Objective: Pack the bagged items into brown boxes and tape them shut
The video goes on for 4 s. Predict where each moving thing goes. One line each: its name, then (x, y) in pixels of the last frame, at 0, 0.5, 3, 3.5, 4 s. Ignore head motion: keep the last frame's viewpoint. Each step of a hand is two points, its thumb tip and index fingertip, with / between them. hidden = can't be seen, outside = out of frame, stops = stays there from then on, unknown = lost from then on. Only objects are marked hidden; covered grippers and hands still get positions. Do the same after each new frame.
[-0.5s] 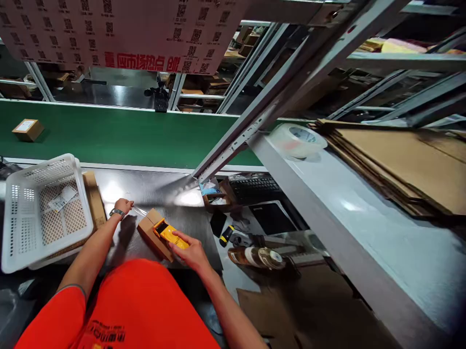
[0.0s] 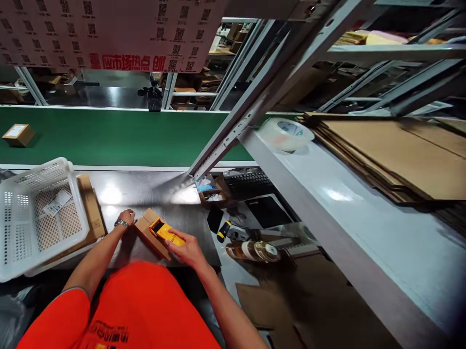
small brown cardboard box: (152, 233) (162, 236) (157, 222) (161, 230) (167, 244)
yellow tape dispenser: (166, 233) (199, 268) (200, 226) stops
white shipping label: (58, 203) (58, 203) hidden hidden (154, 231)
left hand: (139, 214)/(137, 217) (147, 215)/(141, 227) unknown
right hand: (167, 241)/(166, 232) (198, 276)/(195, 263) (145, 225)/(154, 204) unknown

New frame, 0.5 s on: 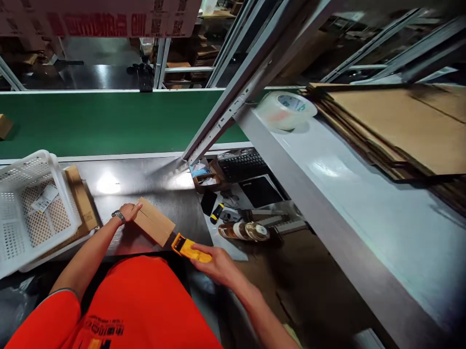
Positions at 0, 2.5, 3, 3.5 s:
small brown cardboard box: (154, 223) (150, 210) (152, 219) (155, 235)
yellow tape dispenser: (191, 250) (193, 210) stops
white shipping label: (45, 199) hidden hidden (145, 220)
right hand: (190, 258)/(187, 246) (138, 213)/(147, 192) unknown

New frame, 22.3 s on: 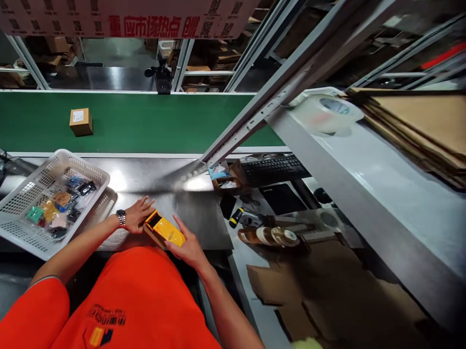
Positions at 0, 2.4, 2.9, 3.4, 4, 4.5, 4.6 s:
yellow tape dispenser: (165, 230) (188, 210) stops
brown cardboard box: (154, 233) hidden (139, 211) stops
bunch of colorful bagged items: (49, 208) (49, 208) (54, 205) (59, 203) (56, 178) (132, 204) (133, 203)
left hand: (145, 233)/(156, 212) (90, 212)/(87, 191) unknown

